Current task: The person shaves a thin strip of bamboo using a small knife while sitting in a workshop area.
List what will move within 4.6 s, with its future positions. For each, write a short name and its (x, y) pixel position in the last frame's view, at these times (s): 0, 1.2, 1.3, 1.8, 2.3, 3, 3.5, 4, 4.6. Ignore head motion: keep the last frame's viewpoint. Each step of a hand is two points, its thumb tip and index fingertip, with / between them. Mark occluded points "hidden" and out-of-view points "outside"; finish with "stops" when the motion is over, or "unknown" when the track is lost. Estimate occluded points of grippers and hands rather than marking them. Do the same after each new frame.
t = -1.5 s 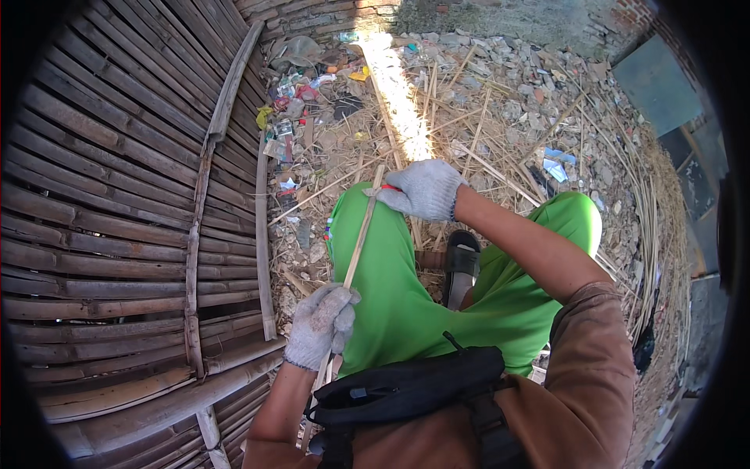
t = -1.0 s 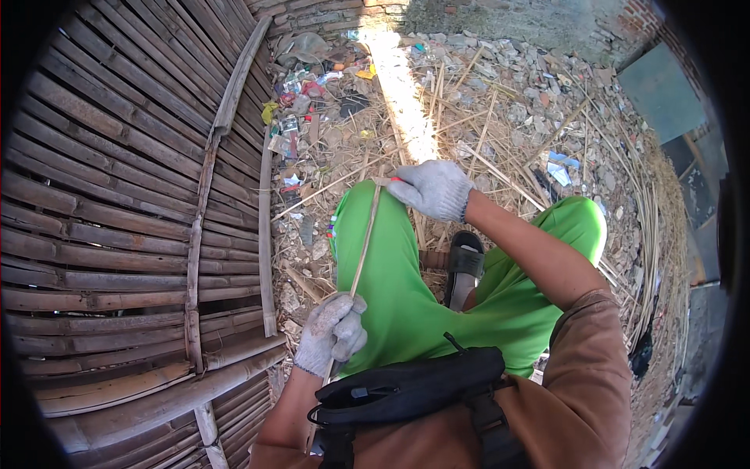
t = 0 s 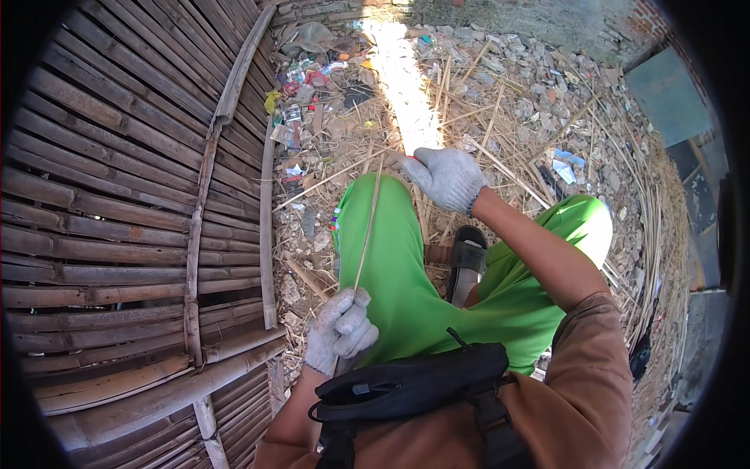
thin bamboo strip: (357, 281) (361, 276) (364, 276) (360, 279) (363, 275) (364, 244) (378, 250) (361, 260) (356, 276)
red utility knife: (411, 159) (400, 181) (396, 192) (406, 165) (398, 171) (408, 101) (461, 73) (387, 199) (390, 177)
left hand: (341, 294)/(361, 299) (347, 290)/(366, 297) (348, 287)/(368, 293) (345, 291)/(364, 299) (347, 289)/(367, 297) (366, 260)/(370, 265) (354, 308)/(361, 311) (347, 293)/(364, 300) (341, 297)/(362, 306)
right hand: (400, 164)/(421, 174) (390, 175)/(416, 183) (380, 199)/(411, 203) (396, 171)/(420, 176) (383, 177)/(406, 180) (382, 112)/(393, 127) (447, 73)/(463, 81) (393, 205)/(394, 189) (396, 184)/(397, 173)

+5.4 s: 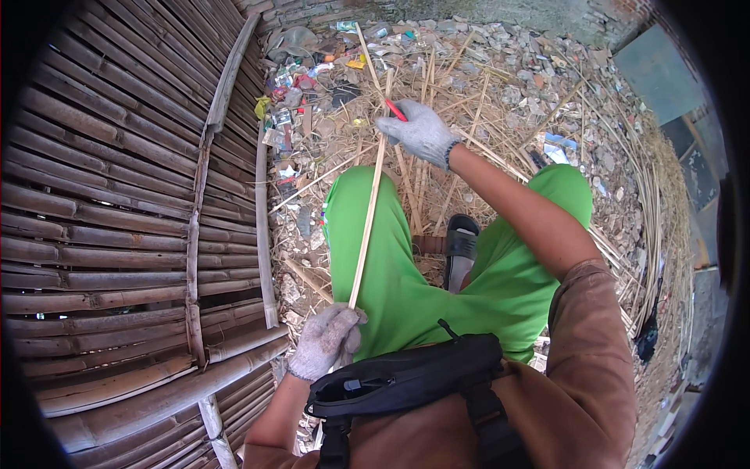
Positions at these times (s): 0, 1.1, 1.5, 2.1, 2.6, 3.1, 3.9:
red utility knife: (397, 113) (397, 153) (383, 194) (386, 186) stops
left hand: (352, 311)/(361, 320) (340, 282)/(355, 293) (351, 292)/(358, 301) (361, 272)/(367, 283) (356, 286)/(363, 297) stops
right hand: (376, 118)/(396, 124) (386, 161)/(407, 159) (375, 199)/(397, 187) (373, 196)/(406, 192) (375, 195)/(406, 190) stops

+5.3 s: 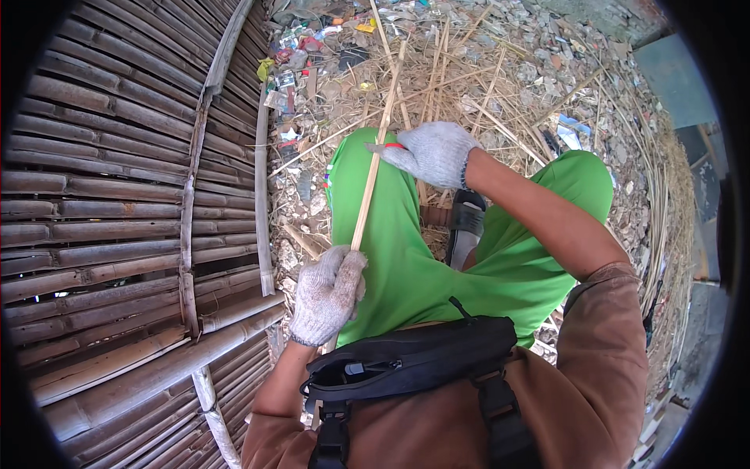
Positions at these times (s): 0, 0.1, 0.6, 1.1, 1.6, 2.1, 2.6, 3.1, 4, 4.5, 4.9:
thin bamboo strip: (361, 225) (360, 228) (353, 247) (315, 253) (359, 231) (356, 227) (356, 233) stops
red utility knife: (395, 147) (393, 146) (393, 147) (426, 103) (398, 106) (395, 137) (393, 150) (395, 144) (408, 114) (398, 134) (393, 146)
left hand: (359, 255)/(363, 265) (358, 259)/(362, 270) (345, 291)/(352, 300) (310, 318)/(319, 327) (351, 284)/(356, 293) (362, 204)/(373, 212) (363, 212)/(372, 225) (367, 226)/(372, 237) (361, 239)/(368, 252) stops
right hand: (378, 155)/(418, 162) (378, 155)/(418, 161) (383, 156)/(412, 156) (421, 109)/(444, 119) (375, 115)/(397, 123) (382, 147)/(414, 143) (378, 158)/(412, 156) (379, 152)/(415, 155) (408, 114)/(433, 121) (383, 143)/(412, 144) (379, 157)/(411, 156)

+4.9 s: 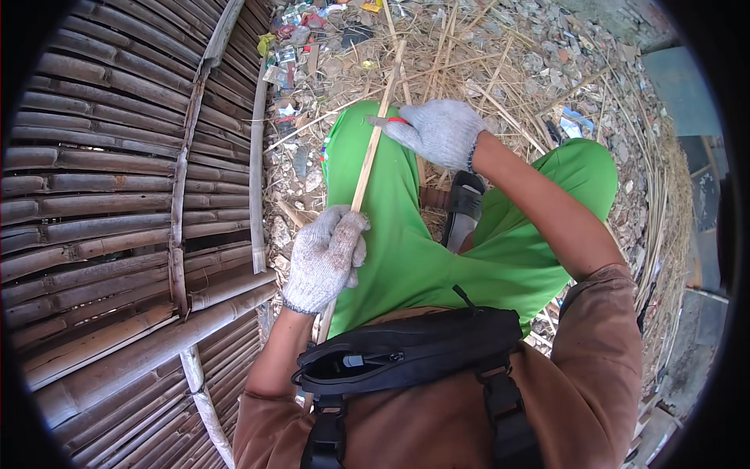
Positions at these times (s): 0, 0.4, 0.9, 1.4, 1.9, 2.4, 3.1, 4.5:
thin bamboo strip: (355, 211) (356, 214) (354, 226) (332, 240) (351, 217) (366, 181) (321, 225) (340, 238)
red utility knife: (397, 121) (397, 123) (396, 124) (445, 60) (405, 103) (431, 59) (411, 90) (400, 124)
left hand: (359, 215)/(365, 228) (361, 217)/(366, 232) (356, 234)/(361, 244) (326, 280)/(334, 288) (349, 236)/(360, 236) (341, 207)/(337, 167) (359, 183)/(356, 119) (382, 180)/(385, 155)
right hand: (382, 130)/(415, 133) (386, 133)/(418, 137) (383, 134)/(421, 139) (438, 70)/(462, 85) (405, 116)/(419, 110) (404, 60)/(408, 78) (387, 77)/(392, 112) (407, 133)/(419, 131)

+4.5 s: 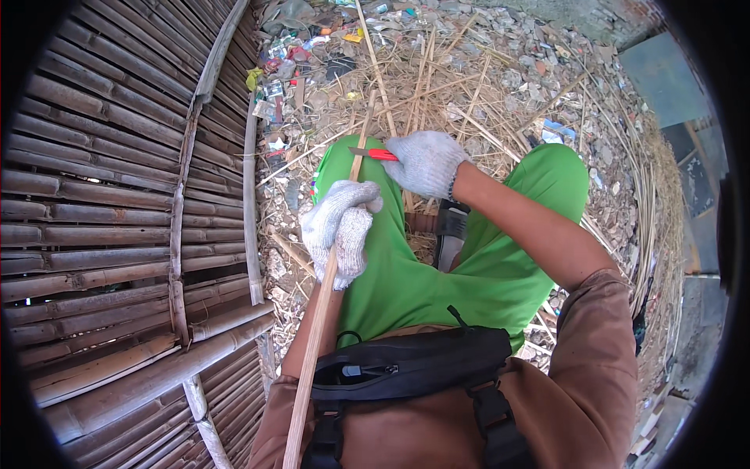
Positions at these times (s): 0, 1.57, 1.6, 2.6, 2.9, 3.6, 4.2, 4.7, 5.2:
thin bamboo strip: (330, 267) (331, 273) (331, 274) (306, 284) (323, 276) (334, 287) (332, 289) (300, 275) (308, 283)
red utility knife: (382, 155) (374, 148) (374, 148) (399, 128) (384, 148) (378, 146) (382, 130) (387, 100) (383, 100)
left hand: (365, 212)/(368, 187) (365, 216)/(360, 194) (365, 215)/(358, 193) (320, 242)/(336, 213) (359, 226)/(355, 199) (363, 243)/(360, 209) (322, 289)/(337, 284) (267, 339)/(305, 332) (361, 265)/(358, 243)
right hand: (389, 163)/(400, 160) (381, 155)/(397, 152) (381, 154)/(397, 152) (405, 138)/(416, 139) (389, 158)/(401, 158) (383, 151)/(399, 153) (392, 135)/(404, 135) (370, 107)/(389, 121) (362, 109)/(370, 122)

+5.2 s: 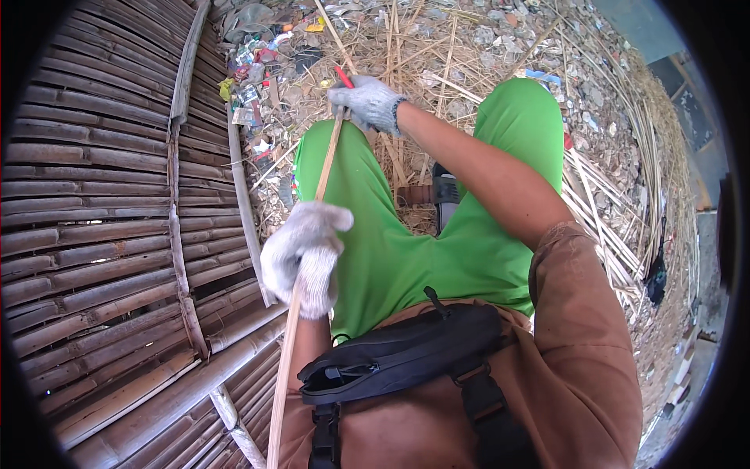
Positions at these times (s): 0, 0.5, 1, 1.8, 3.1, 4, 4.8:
thin bamboo strip: (300, 276) (316, 267) (316, 265) (317, 278) (259, 274) (287, 176) (291, 211)
red utility knife: (346, 80) (353, 135) (349, 142) (359, 117) (389, 57) (416, 32) (377, 52)
left hand: (335, 248)/(329, 226) (345, 185)/(340, 171) (346, 199)/(339, 180) (351, 215)/(343, 193) (259, 252)/(268, 224) (257, 177)/(250, 154) (276, 231)/(276, 201)
right hand: (327, 94)/(339, 105) (346, 148)/(368, 141) (342, 154)/(373, 148) (349, 131)/(374, 128) (378, 68)/(399, 71) (386, 35)/(390, 51) (361, 53)/(378, 73)

